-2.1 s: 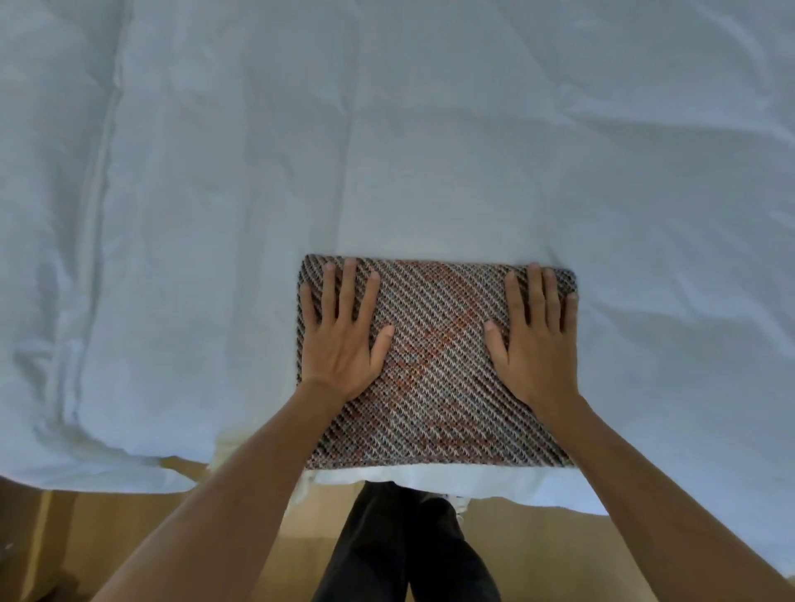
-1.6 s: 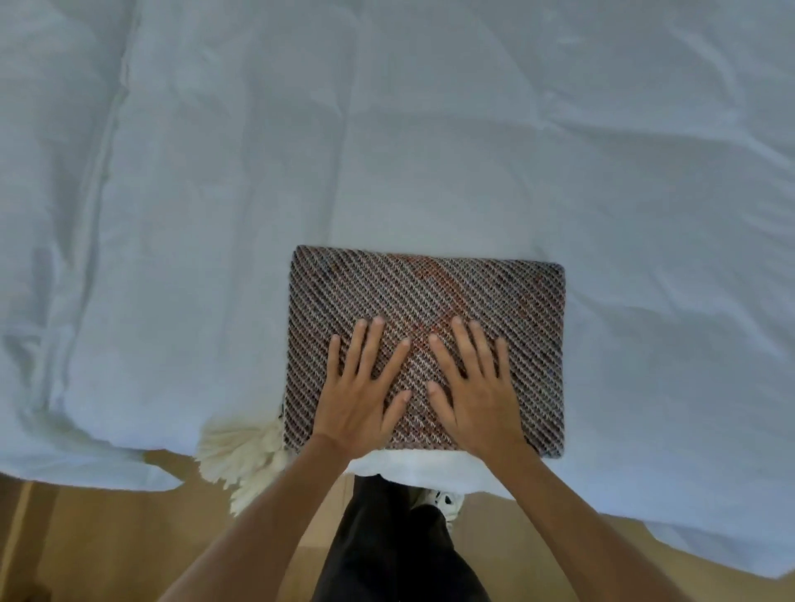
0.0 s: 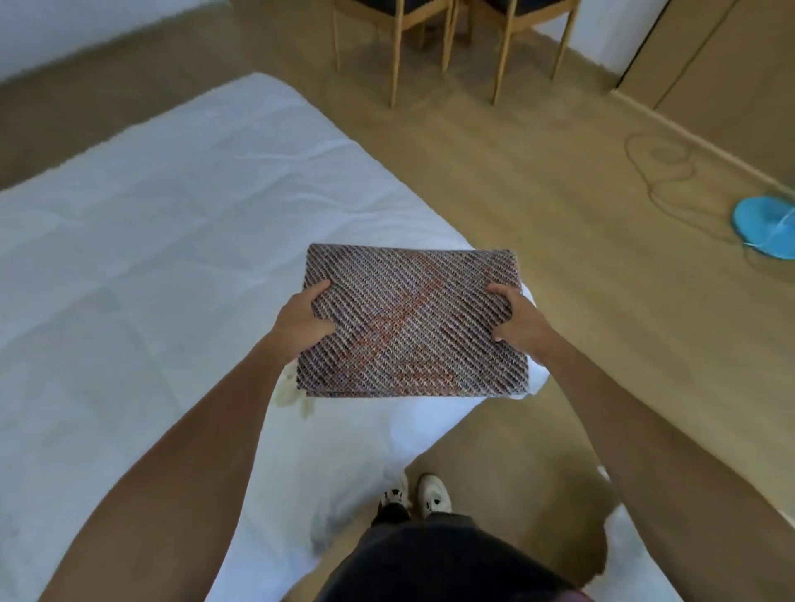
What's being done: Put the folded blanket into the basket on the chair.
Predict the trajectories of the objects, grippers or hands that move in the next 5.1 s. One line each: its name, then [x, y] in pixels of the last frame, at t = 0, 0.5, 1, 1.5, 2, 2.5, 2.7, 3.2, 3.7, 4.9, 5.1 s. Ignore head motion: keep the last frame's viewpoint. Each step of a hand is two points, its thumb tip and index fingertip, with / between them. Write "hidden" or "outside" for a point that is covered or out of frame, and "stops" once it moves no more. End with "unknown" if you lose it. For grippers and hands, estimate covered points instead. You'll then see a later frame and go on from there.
brown woven blanket with tassels: [412, 321] [656, 346] outside outside outside outside outside outside hidden hidden hidden
left hand: [334, 330]/[329, 282] [570, 295]/[596, 258] outside outside outside outside outside outside unknown
right hand: [496, 338]/[487, 288] [756, 418]/[769, 366] outside outside outside outside outside unknown

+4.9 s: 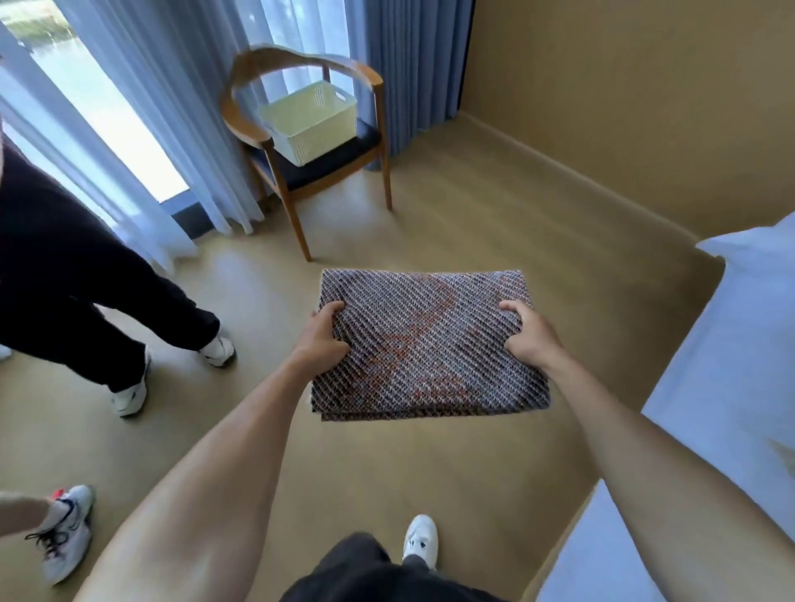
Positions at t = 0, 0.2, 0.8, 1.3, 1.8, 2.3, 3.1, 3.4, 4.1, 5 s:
brown woven blanket with tassels: [427, 343] [406, 271] [363, 132] [343, 86] [322, 62] [311, 100] [318, 143] stops
left hand: [341, 348]/[344, 303] [329, 267]/[329, 233] [305, 114]/[300, 96] [300, 72]/[289, 61] [284, 54]/[273, 45] [277, 93]/[267, 87] [288, 138]/[278, 132] [298, 132]/[289, 125] [312, 133]/[303, 134] [306, 24]/[294, 24]
right hand: [514, 344]/[497, 304] [480, 259]/[463, 228] [413, 104]/[398, 87] [380, 51]/[365, 42] [351, 26]/[337, 20] [335, 62]/[321, 58] [337, 109]/[326, 105] [333, 109]/[322, 106] [330, 124]/[325, 124] [328, 22]/[331, 21]

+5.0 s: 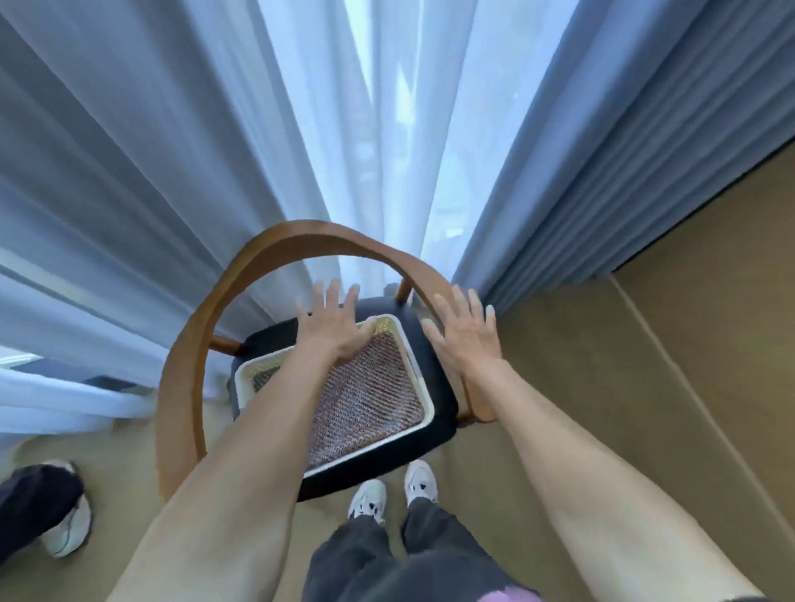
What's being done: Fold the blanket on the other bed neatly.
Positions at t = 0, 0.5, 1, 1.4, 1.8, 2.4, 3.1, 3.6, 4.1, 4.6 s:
left hand: [374, 311]/[354, 279] [655, 423]/[660, 358] outside unknown
right hand: [428, 317]/[439, 291] [699, 470]/[745, 452] outside unknown

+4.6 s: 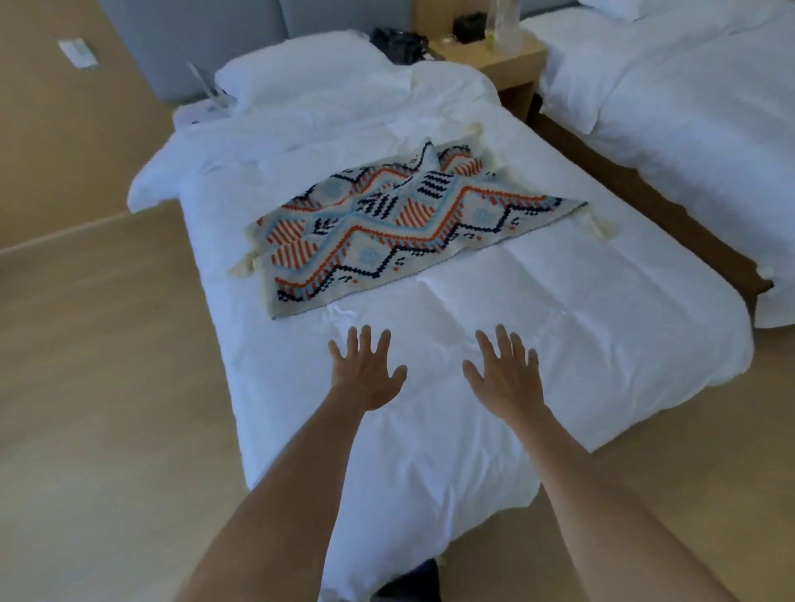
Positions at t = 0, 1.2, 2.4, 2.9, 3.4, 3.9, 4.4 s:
geometric patterned blanket with tassels: [391, 223] [391, 223] [414, 237] [413, 240] [422, 242] [422, 249] [416, 249]
left hand: [402, 363]/[384, 326] [304, 331]/[298, 301] [334, 444]/[335, 413] [318, 435]/[313, 407] [330, 459]/[313, 427] [451, 294]/[442, 284] [518, 274]/[517, 264]
right hand: [466, 360]/[480, 328] [393, 287]/[374, 274] [458, 356]/[440, 349] [457, 355]/[437, 350] [463, 378]/[438, 372] [540, 274]/[525, 260] [589, 238]/[571, 229]

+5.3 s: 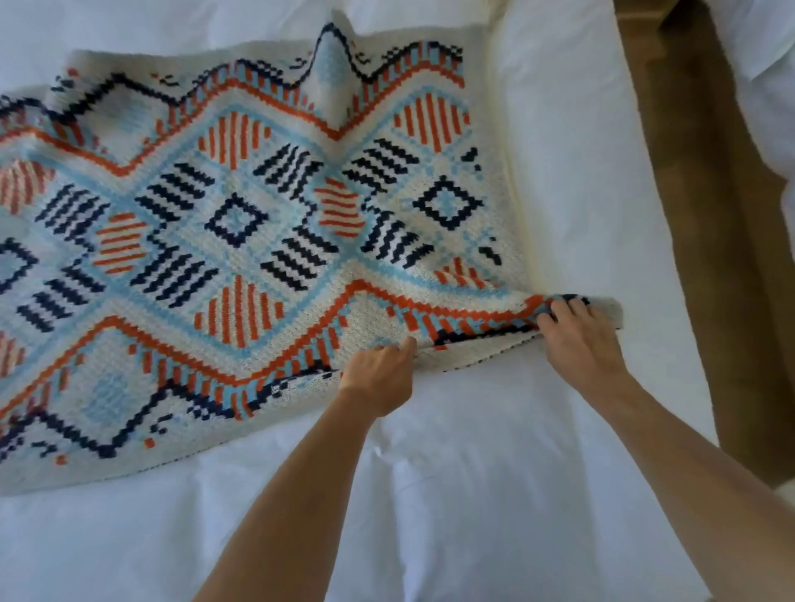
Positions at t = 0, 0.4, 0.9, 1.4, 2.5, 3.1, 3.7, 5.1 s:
geometric patterned blanket with tassels: [236, 221] [240, 229] [243, 229] [278, 222] [295, 226] [242, 235] [235, 234] [228, 243]
left hand: [399, 355]/[408, 339] [437, 443]/[429, 405] [412, 442]/[427, 413] [162, 459]/[174, 416] [12, 460]/[28, 426] [401, 373]/[415, 336] [514, 396]/[524, 361] [488, 193]/[481, 162]
right hand: [559, 327]/[556, 328] [597, 438]/[582, 410] [564, 452]/[553, 441] [302, 451]/[293, 421] [142, 448]/[160, 434] [567, 383]/[559, 367] [620, 456]/[619, 433] [512, 164]/[519, 136]

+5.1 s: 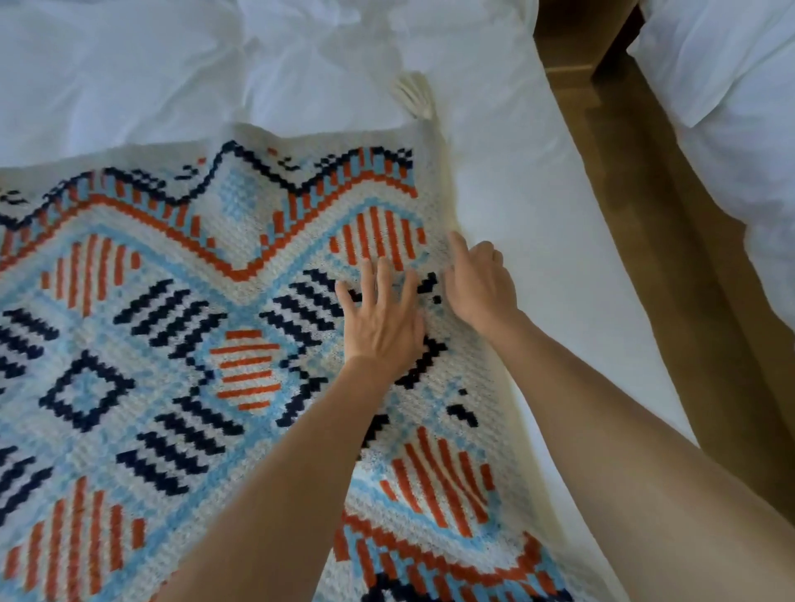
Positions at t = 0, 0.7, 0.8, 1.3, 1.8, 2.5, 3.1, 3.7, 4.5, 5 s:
geometric patterned blanket with tassels: [86, 391] [83, 400] [90, 396] [112, 387] [112, 387] [90, 396] [135, 372] [129, 427] [45, 461] [12, 454]
left hand: [421, 303]/[409, 264] [387, 228]/[370, 188] [405, 210]/[390, 171] [409, 217]/[392, 183] [449, 427]/[431, 377] [338, 565]/[324, 500] [92, 536]/[142, 461] outside outside outside
right hand: [448, 262]/[453, 228] [439, 148]/[443, 140] [465, 120]/[466, 110] [427, 195]/[440, 154] [465, 435]/[476, 387] [514, 557]/[545, 543] outside outside outside outside

